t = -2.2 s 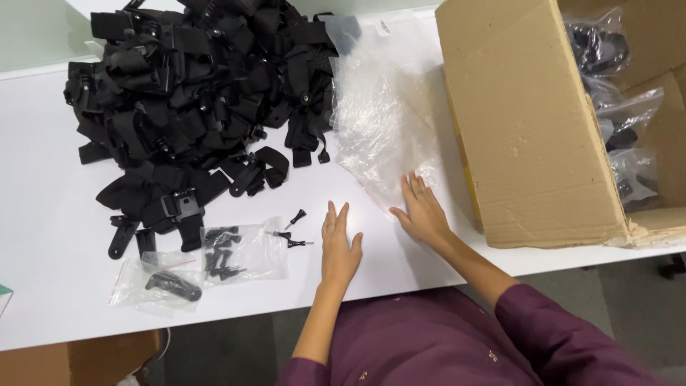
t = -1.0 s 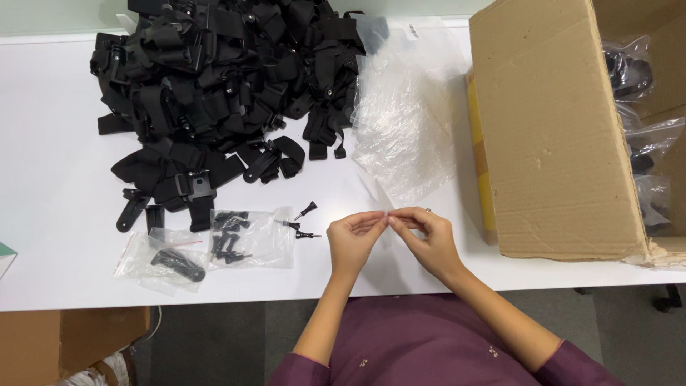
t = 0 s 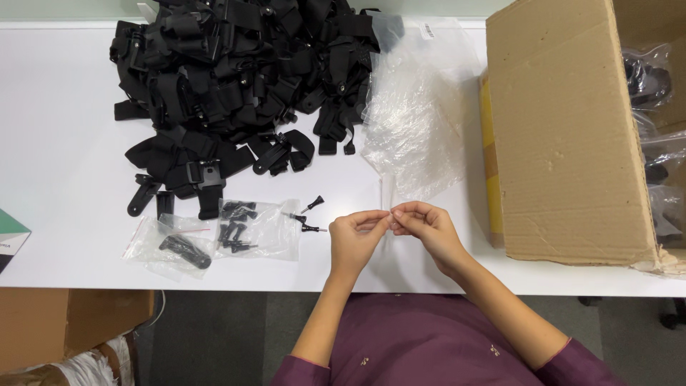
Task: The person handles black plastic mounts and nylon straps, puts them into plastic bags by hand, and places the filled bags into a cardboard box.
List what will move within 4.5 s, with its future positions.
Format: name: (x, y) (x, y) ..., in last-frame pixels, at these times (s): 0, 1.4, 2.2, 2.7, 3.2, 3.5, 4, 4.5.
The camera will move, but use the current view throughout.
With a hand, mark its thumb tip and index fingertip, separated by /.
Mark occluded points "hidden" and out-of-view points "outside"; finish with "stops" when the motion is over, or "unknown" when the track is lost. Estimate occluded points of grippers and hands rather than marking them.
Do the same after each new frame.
black thumb screw: (314, 203) (314, 203) (314, 203) (314, 203) (314, 203) (314, 203) (315, 201) (328, 199)
small clear plastic bag: (387, 208) (392, 216) (388, 212) (386, 216) (383, 198) (381, 190) stops
left hand: (388, 217)/(388, 212) (380, 222)/(381, 209) (354, 214)/(361, 202) (369, 223)/(370, 214) (340, 217)/(337, 203) (279, 212)/(278, 201) (212, 184)/(190, 170) (209, 167)/(199, 160)
right hand: (400, 213)/(392, 213) (401, 222)/(404, 214) (423, 213)/(406, 204) (396, 220)/(394, 207) (408, 199)/(407, 187) (411, 194)/(413, 183) (313, 209)/(309, 199) (330, 206)/(327, 200)

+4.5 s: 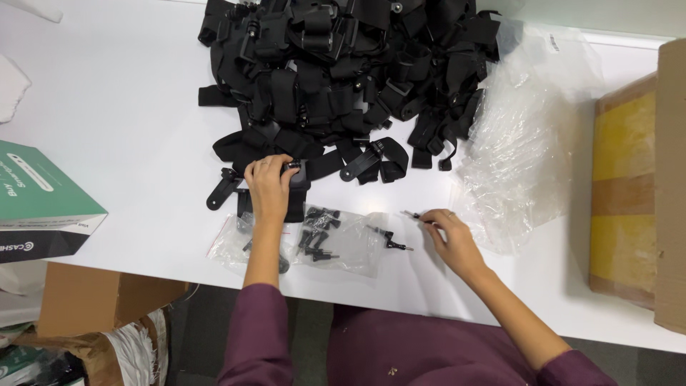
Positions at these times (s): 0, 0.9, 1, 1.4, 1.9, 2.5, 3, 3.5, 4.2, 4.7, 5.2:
black head strap with mount: (294, 176) (427, 256) (437, 259) (452, 267) (469, 248) (475, 232) (467, 239) (467, 245) (466, 244) (469, 246) (470, 248)
black thumb screw: (419, 217) (455, 236) (466, 241) (493, 248) (514, 234) (507, 226) (500, 236) (496, 233) (500, 235) stops
left hand: (297, 168)/(287, 160) (423, 242)/(423, 219) (434, 248)/(437, 224) (450, 257)/(455, 232) (467, 244)/(474, 221) (477, 241)/(477, 214) (473, 247)/(477, 223) (469, 243)/(474, 221) (471, 243)/(476, 220) stops
right hand: (426, 227)/(423, 220) (470, 253)/(480, 235) (481, 258)/(491, 241) (509, 266)/(522, 252) (531, 249)/(548, 237) (523, 240)/(533, 231) (528, 228)/(508, 227) (530, 234)/(506, 244) (523, 242)/(514, 233) (526, 234)/(512, 245) (529, 241)/(523, 231)

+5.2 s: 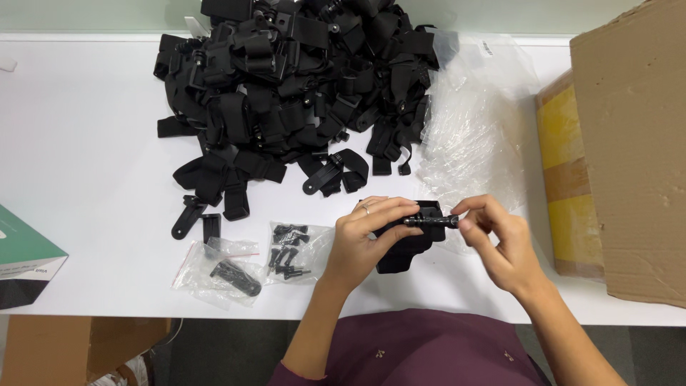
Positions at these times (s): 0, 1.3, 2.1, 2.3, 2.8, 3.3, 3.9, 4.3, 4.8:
black head strap with mount: (409, 233) (409, 232) (410, 234) (409, 234) (405, 238) (402, 238) (392, 217) (398, 202) (406, 231)
black thumb screw: (444, 222) (443, 220) (444, 222) (440, 224) (438, 221) (434, 221) (432, 225) (444, 213) (453, 212)
left hand: (415, 231)/(415, 209) (415, 231)/(414, 209) (416, 231)/(416, 209) (415, 232)/(416, 210) (409, 229)/(410, 209) (409, 231)/(408, 209) (405, 230)/(407, 213) (417, 242)/(426, 234) (381, 222)/(341, 199)
right hand: (464, 222)/(459, 214) (456, 223)/(453, 217) (461, 224)/(454, 220) (461, 222)/(449, 226) (449, 225)/(442, 235) (451, 216)/(451, 244) (446, 214)/(459, 244) (436, 215)/(411, 226) (439, 230)/(432, 236)

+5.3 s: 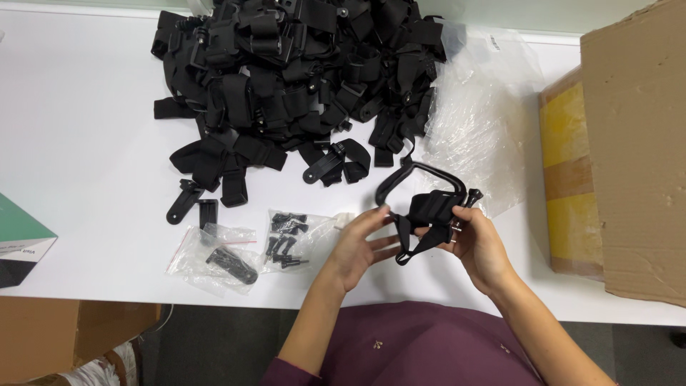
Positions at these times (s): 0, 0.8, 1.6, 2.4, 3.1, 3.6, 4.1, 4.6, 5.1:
black head strap with mount: (427, 210) (410, 208) (388, 209) (406, 213) (412, 215) (415, 218) (416, 218) (411, 230) (415, 236)
left hand: (384, 210)/(392, 212) (374, 206)/(359, 183) (386, 216)/(386, 191) (415, 219)/(407, 204) (363, 201)/(379, 204) (377, 203)/(386, 203) (379, 207)/(388, 200) (385, 210)/(392, 212) (367, 212)/(374, 209)
right hand: (460, 207)/(430, 207) (455, 216)/(432, 215) (403, 241)/(403, 230) (421, 223)/(424, 218) (443, 214)/(443, 216) (436, 219)/(436, 223) (434, 215)/(431, 218) (424, 223)/(414, 221) (422, 224)/(410, 227)

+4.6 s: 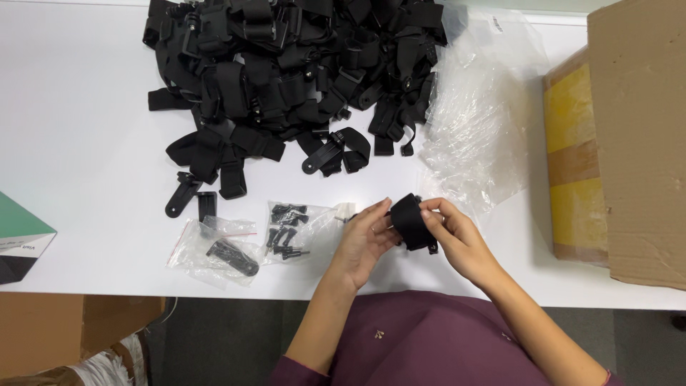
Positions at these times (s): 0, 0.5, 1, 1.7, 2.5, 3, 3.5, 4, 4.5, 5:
black head strap with mount: (413, 223) (417, 228) (418, 219) (419, 217) (416, 227) (423, 221) (420, 225) (415, 228) (432, 216) (427, 219)
left hand: (386, 203)/(394, 204) (367, 204)/(375, 201) (380, 209)/(383, 207) (384, 207)/(380, 211) (409, 221)/(400, 228) (414, 227)/(414, 219) (408, 231)/(411, 217) (409, 239)/(410, 220) (409, 224)/(415, 219) (409, 231)/(410, 214)
right hand: (426, 215)/(415, 213) (424, 216)/(412, 219) (443, 200)/(429, 202) (446, 199)/(432, 197) (406, 247)/(414, 212) (416, 233)/(423, 211) (420, 239)/(425, 221) (425, 233)/(424, 224) (420, 229)/(427, 219) (418, 241)/(422, 227)

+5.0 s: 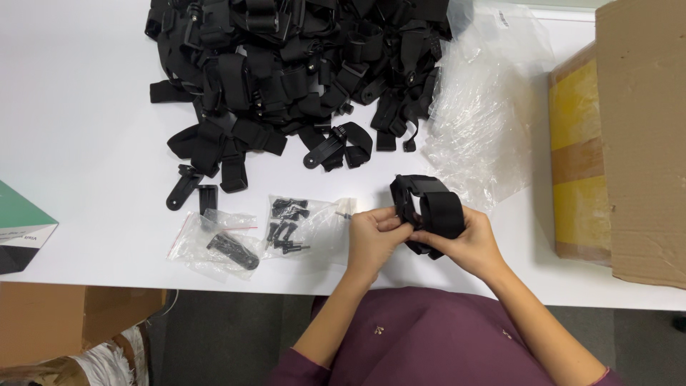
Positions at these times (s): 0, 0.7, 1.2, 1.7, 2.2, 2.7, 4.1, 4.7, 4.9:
black head strap with mount: (428, 213) (440, 210) (443, 210) (438, 210) (444, 213) (429, 211) (414, 218) (414, 231) (417, 229)
left hand: (410, 226)/(411, 209) (386, 221)/(385, 203) (405, 219)/(411, 214) (409, 232)/(401, 223) (395, 223)/(404, 212) (388, 232)/(394, 211) (410, 219)/(408, 210) (396, 207)/(377, 192) (398, 210)/(406, 201)
right hand: (418, 236)/(422, 222) (449, 221)/(455, 197) (436, 214)/(442, 195) (439, 222)/(448, 189) (445, 214)/(450, 192) (441, 217)/(440, 191) (433, 218)/(421, 223) (427, 219)/(429, 236) (424, 217)/(424, 237)

